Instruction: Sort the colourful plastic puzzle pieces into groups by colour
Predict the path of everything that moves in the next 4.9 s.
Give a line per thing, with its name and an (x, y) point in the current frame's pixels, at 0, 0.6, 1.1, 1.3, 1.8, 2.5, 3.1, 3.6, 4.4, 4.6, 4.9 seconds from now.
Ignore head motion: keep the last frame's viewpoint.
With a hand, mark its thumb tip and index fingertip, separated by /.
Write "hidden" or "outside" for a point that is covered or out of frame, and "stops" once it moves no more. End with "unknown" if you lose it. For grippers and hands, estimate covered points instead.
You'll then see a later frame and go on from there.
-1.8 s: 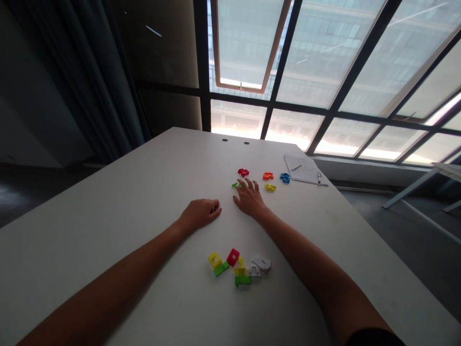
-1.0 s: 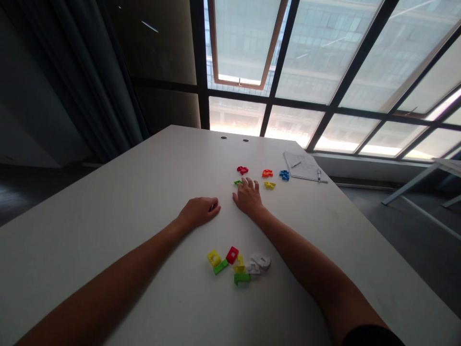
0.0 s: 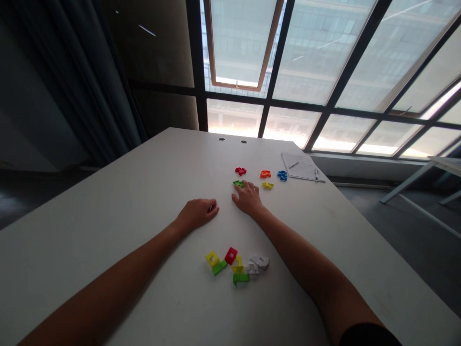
red puzzle piece: (230, 256) (230, 256) (230, 256) (230, 256) (230, 251) (250, 192) (246, 175) (243, 174) hidden hidden hidden
yellow rectangular puzzle piece: (212, 259) (212, 259) (212, 259) (212, 259) (212, 259) (212, 259) (212, 259) (212, 259) (220, 244) (237, 220) (257, 202)
right hand: (233, 194)/(235, 186) (233, 194)/(236, 183) (234, 196)/(234, 187) (234, 216)/(229, 215) (235, 253)/(231, 254) (253, 198)/(250, 196) (248, 180)/(246, 177) (247, 180)/(242, 171) (226, 253)/(219, 253) (242, 223)/(234, 224) (259, 204)/(255, 203)

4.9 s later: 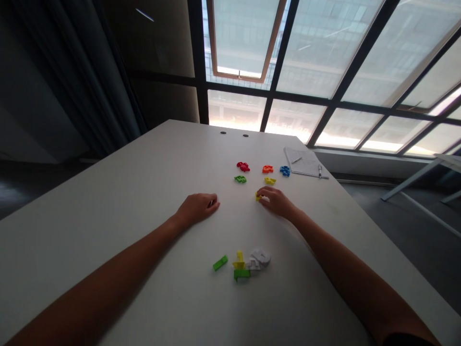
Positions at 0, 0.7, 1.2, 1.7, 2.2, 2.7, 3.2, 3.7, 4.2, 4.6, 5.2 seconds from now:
yellow rectangular puzzle piece: (259, 197) (267, 187) (269, 184) (270, 185) hidden hidden hidden hidden hidden hidden hidden
yellow T-shaped puzzle piece: (240, 260) (240, 260) (240, 260) (239, 262) (252, 211) (283, 190) (277, 185) (275, 184) (276, 184) (275, 183) hidden
right hand: (260, 199)/(256, 198) (272, 192)/(266, 188) (273, 189)/(267, 186) (242, 256)/(236, 264) (256, 211)/(253, 212) (288, 192)/(283, 190) (279, 188)/(279, 186) (278, 189)/(275, 183) (280, 189)/(276, 181) (282, 189)/(276, 181) (272, 196)/(267, 198)

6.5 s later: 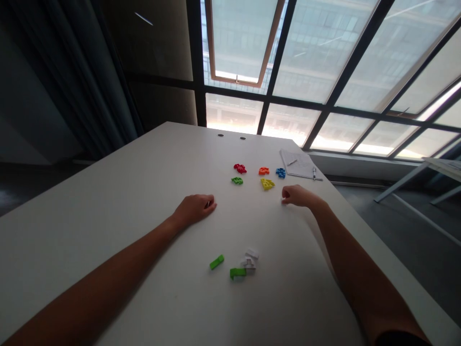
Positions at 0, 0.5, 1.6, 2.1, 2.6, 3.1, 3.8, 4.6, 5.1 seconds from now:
white rounded puzzle piece: (285, 197) (288, 187) (284, 185) (284, 185) (284, 185) hidden hidden hidden hidden
small white puzzle piece: (252, 254) (252, 254) (252, 237) (271, 199) (288, 189) (289, 186) hidden hidden hidden
white notched puzzle piece: (248, 263) (248, 263) (248, 263) (248, 263) (248, 263) (248, 263) (248, 263) (251, 247) (281, 201)
right hand: (283, 203)/(284, 200) (290, 189)/(285, 183) (254, 245)/(251, 239) (271, 203)/(271, 201) (291, 191)/(288, 191) (291, 189)/(287, 184) (272, 211)/(270, 209) (257, 253)/(248, 247) (281, 205)/(280, 201)

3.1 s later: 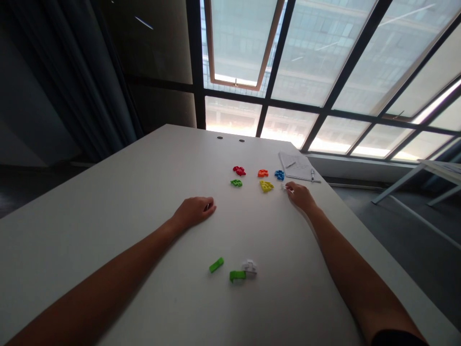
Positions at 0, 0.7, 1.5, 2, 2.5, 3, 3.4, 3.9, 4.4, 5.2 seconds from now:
white notched puzzle piece: (249, 267) (249, 267) (250, 250) (280, 204) (287, 192) (286, 189) hidden hidden hidden hidden
green hooked puzzle piece: (238, 276) (238, 276) (238, 276) (238, 276) (238, 276) (238, 276) (238, 276) (235, 223) (241, 202) (233, 186)
right hand: (290, 191)/(286, 186) (271, 213)/(269, 211) (257, 255)/(248, 250) (280, 207)/(279, 203) (287, 192)/(293, 195) (283, 188)/(286, 189) (248, 271)/(241, 260) (239, 230)/(239, 223) (246, 206)/(244, 202) (237, 194)/(234, 188)

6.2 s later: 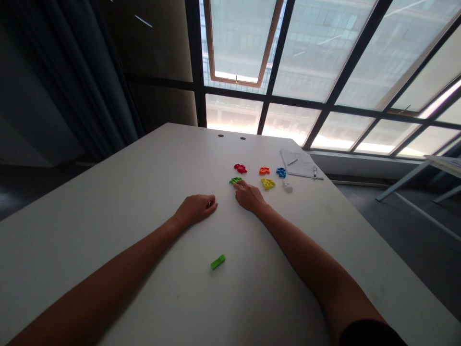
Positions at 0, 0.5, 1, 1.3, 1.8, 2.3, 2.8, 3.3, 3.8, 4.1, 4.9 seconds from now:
green straight puzzle piece: (218, 261) (218, 261) (218, 261) (215, 255) (232, 209) (234, 185) (235, 185) hidden hidden hidden hidden
left hand: (217, 204)/(211, 208) (217, 204)/(211, 208) (217, 204)/(211, 208) (217, 204)/(211, 208) (217, 204)/(212, 208) (217, 204)/(211, 208) (217, 204)/(211, 208) (216, 204)/(210, 208) (216, 204)/(211, 208) (216, 205)/(210, 209) (230, 244)/(234, 200)
right hand: (238, 192)/(233, 184) (238, 192)/(234, 183) (230, 248)/(219, 244) (222, 256)/(214, 255) (234, 215)/(232, 209) (231, 197)/(233, 186) (230, 195)/(233, 183) (237, 198)/(236, 192) (241, 212)/(240, 213) (242, 209)/(237, 211) (245, 248)/(246, 203)

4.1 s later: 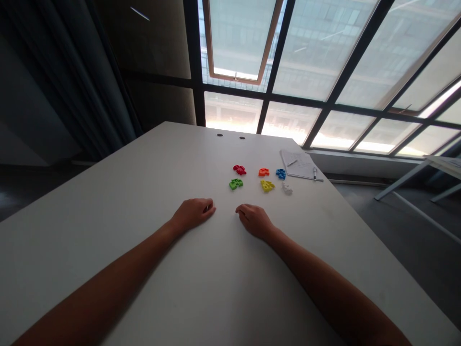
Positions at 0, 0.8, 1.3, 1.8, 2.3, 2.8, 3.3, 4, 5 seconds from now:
bunch of green puzzle pieces: (236, 184) (236, 184) (236, 184) (236, 184) (236, 184) (236, 184) (236, 184) (238, 180) (223, 201)
bunch of red puzzle pieces: (239, 170) (239, 170) (239, 170) (239, 170) (239, 170) (239, 170) (239, 170) (242, 171) (242, 186)
bunch of orange puzzle pieces: (264, 172) (264, 172) (264, 172) (264, 172) (264, 172) (264, 172) (264, 172) (262, 172) (246, 189)
bunch of yellow puzzle pieces: (267, 185) (267, 185) (267, 185) (267, 185) (267, 185) (267, 185) (267, 185) (264, 187) (250, 205)
left hand: (214, 208)/(208, 212) (228, 249)/(232, 204) (225, 263)/(233, 221) stops
right hand: (241, 213)/(236, 214) (243, 253)/(245, 207) (245, 269)/(241, 224) (245, 270)/(241, 225) (244, 269)/(242, 225) (244, 268)/(241, 226) (276, 199)/(283, 181) (263, 175)/(268, 167) (240, 194)/(242, 183)

